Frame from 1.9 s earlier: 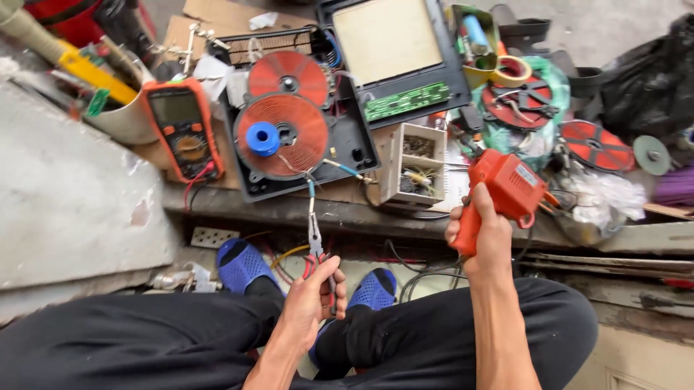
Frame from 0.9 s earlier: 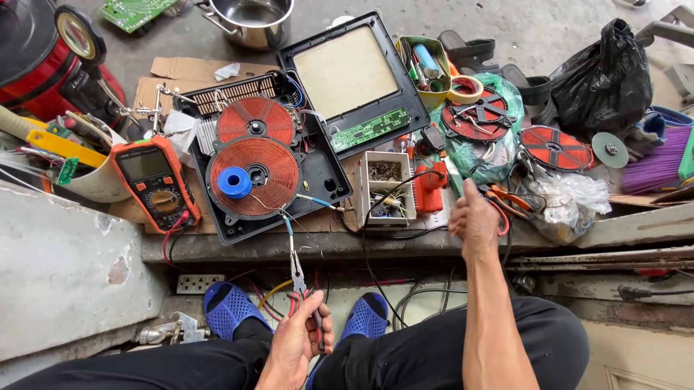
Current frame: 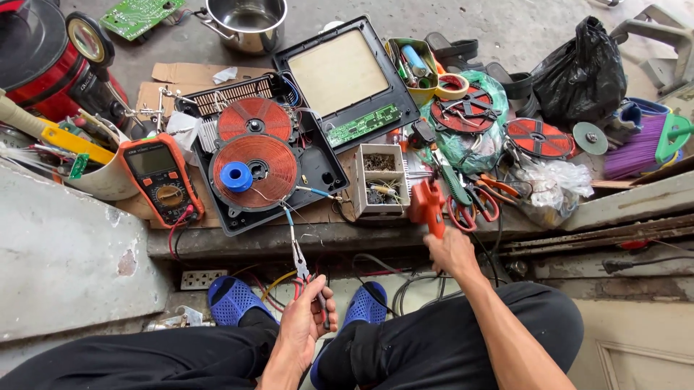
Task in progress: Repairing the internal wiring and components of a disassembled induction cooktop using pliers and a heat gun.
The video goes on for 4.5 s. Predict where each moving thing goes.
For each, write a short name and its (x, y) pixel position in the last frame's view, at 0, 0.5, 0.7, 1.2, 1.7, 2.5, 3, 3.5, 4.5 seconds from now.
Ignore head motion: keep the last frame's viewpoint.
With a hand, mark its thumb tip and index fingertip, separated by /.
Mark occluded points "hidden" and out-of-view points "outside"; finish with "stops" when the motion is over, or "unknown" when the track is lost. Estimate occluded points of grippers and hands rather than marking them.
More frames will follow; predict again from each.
orange soldering gun: (428, 206) (420, 192) stops
red-handled needle-nose pliers: (304, 276) (293, 282) (291, 282) (292, 281) (311, 288) (319, 285) (320, 282) (300, 282) (301, 274)
left hand: (318, 280)/(330, 295) (309, 289)/(320, 304) (306, 290)/(317, 307) (307, 299)/(318, 314) (282, 237)/(279, 246) (294, 232)/(293, 240) (305, 228)/(300, 237) (282, 224)/(286, 229) (281, 220)/(291, 222)
right hand: (429, 242)/(431, 253) (381, 238)/(382, 237) (301, 249)/(295, 250) (289, 281)/(279, 295) (304, 291)/(304, 295) (313, 304)/(304, 309) (315, 301)/(306, 306) (298, 300)/(284, 306) (303, 287)/(284, 297)

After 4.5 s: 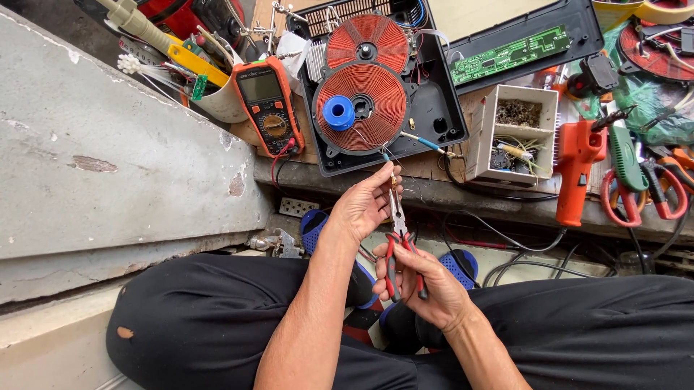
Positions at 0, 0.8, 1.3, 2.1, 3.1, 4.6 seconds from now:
red-handled needle-nose pliers: (400, 232) (418, 231) (416, 230) (408, 222) (407, 214) (410, 216)
right hand: (400, 246)/(378, 250) (409, 248)/(413, 276) (411, 246)/(397, 254) (402, 236)/(385, 238) (403, 227)/(384, 232) (404, 230)/(386, 232)

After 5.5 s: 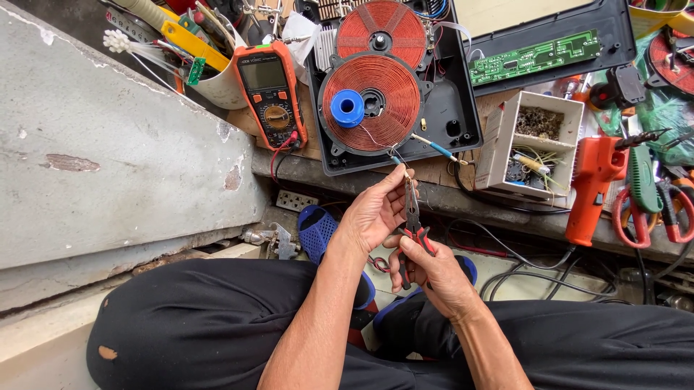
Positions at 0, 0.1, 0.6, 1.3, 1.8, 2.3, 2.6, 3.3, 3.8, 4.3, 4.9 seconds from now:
orange soldering gun: (594, 177) (594, 177) (594, 177) (594, 177) (594, 177) (594, 177) (594, 177) (585, 174) (652, 185) (654, 177) (616, 151)
red-handled needle-nose pliers: (414, 225) (413, 226) (411, 225) (419, 223) (412, 229) (408, 224) (410, 224) (413, 226) (412, 228) (399, 230) (401, 230)
blue-sleeved coil lead wire: (397, 160) (397, 161) (396, 163) (405, 164) (397, 170) (398, 172) (404, 174) (406, 172) (411, 171) (398, 173) (401, 174)
left hand: (400, 167)/(410, 172) (400, 167)/(409, 173) (398, 171)/(403, 181) (396, 187)/(402, 193) (437, 248)/(424, 247) (424, 235)/(425, 242) (424, 232)/(428, 241) (429, 236)/(424, 251) (428, 234)/(426, 254) (418, 234)/(414, 255) (420, 233)/(419, 253)
right hand: (405, 237)/(391, 246) (404, 238)/(394, 246) (398, 235)/(397, 258) (405, 232)/(399, 236) (450, 211)/(406, 239) (466, 241)/(431, 250) outside/(693, 269) (577, 201)/(587, 211) (671, 212)/(629, 213) (603, 196)/(603, 198) (574, 178)/(571, 192)

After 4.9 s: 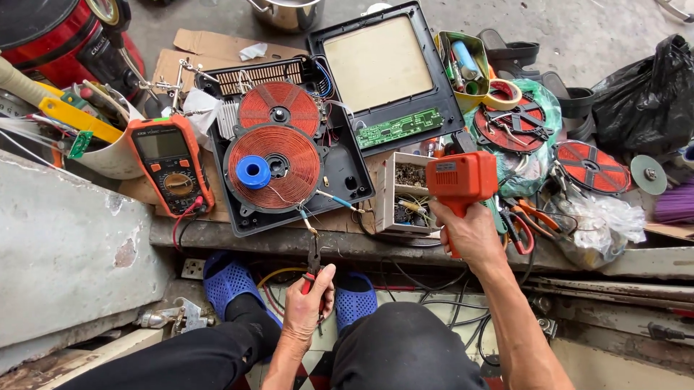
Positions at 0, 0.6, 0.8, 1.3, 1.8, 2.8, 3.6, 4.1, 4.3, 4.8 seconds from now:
orange soldering gun: (461, 182) (460, 186) (477, 204) (405, 242) (407, 244) (400, 245) (410, 243) stops
right hand: (435, 205)/(437, 216) (434, 205)/(436, 209) (433, 225)/(435, 217) (383, 269)/(382, 266) (384, 272)/(387, 253) (372, 265)/(380, 272) (386, 271)/(391, 246) (388, 271)/(393, 250) stops

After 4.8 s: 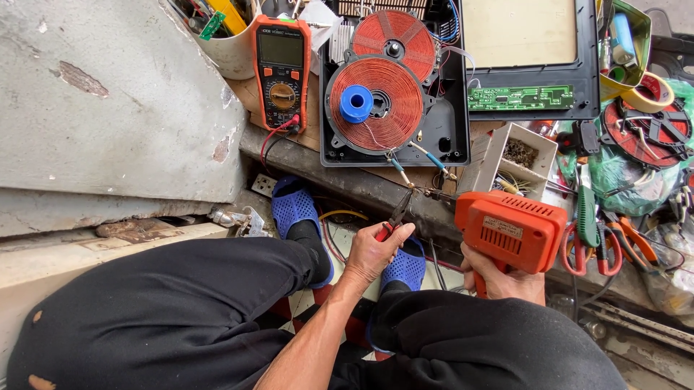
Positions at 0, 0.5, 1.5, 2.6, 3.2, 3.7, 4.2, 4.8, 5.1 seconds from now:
orange soldering gun: (509, 232) (507, 230) (508, 231) (510, 221) (493, 227) (507, 221) (503, 232) stops
red-handled needle-nose pliers: (391, 223) (393, 223) (393, 223) (377, 219) (378, 217) (386, 207) (396, 204) stops
left hand: (409, 228)/(399, 248) (410, 229)/(398, 250) (411, 229)/(398, 249) (395, 226)/(386, 247) (395, 226)/(380, 243) (403, 210)/(388, 222) (410, 206)/(394, 216) stops
right hand: (471, 252)/(479, 236) (469, 251)/(479, 230) (470, 250)/(480, 229) (473, 241)/(481, 226) (461, 236)/(481, 199) (474, 232)/(472, 225) (477, 237)/(465, 234) stops

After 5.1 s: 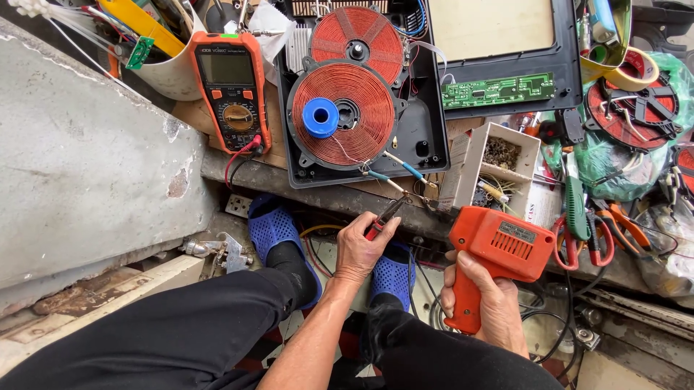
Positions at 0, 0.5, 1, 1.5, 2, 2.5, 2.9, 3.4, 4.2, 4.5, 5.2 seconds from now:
orange soldering gun: (494, 251) (495, 251) (497, 253) (497, 251) (499, 253) (500, 253) (499, 254) (506, 257) (498, 251) (501, 254) (537, 264)
right hand: (465, 259)/(457, 253) (465, 258)/(457, 252) (467, 261)/(459, 256) (466, 258)/(459, 252) (467, 260)/(461, 254) (467, 261)/(462, 254) (467, 262)/(462, 255) (472, 263)/(466, 254) (465, 259)/(461, 251) (467, 262)/(463, 254) (497, 266)/(497, 253)

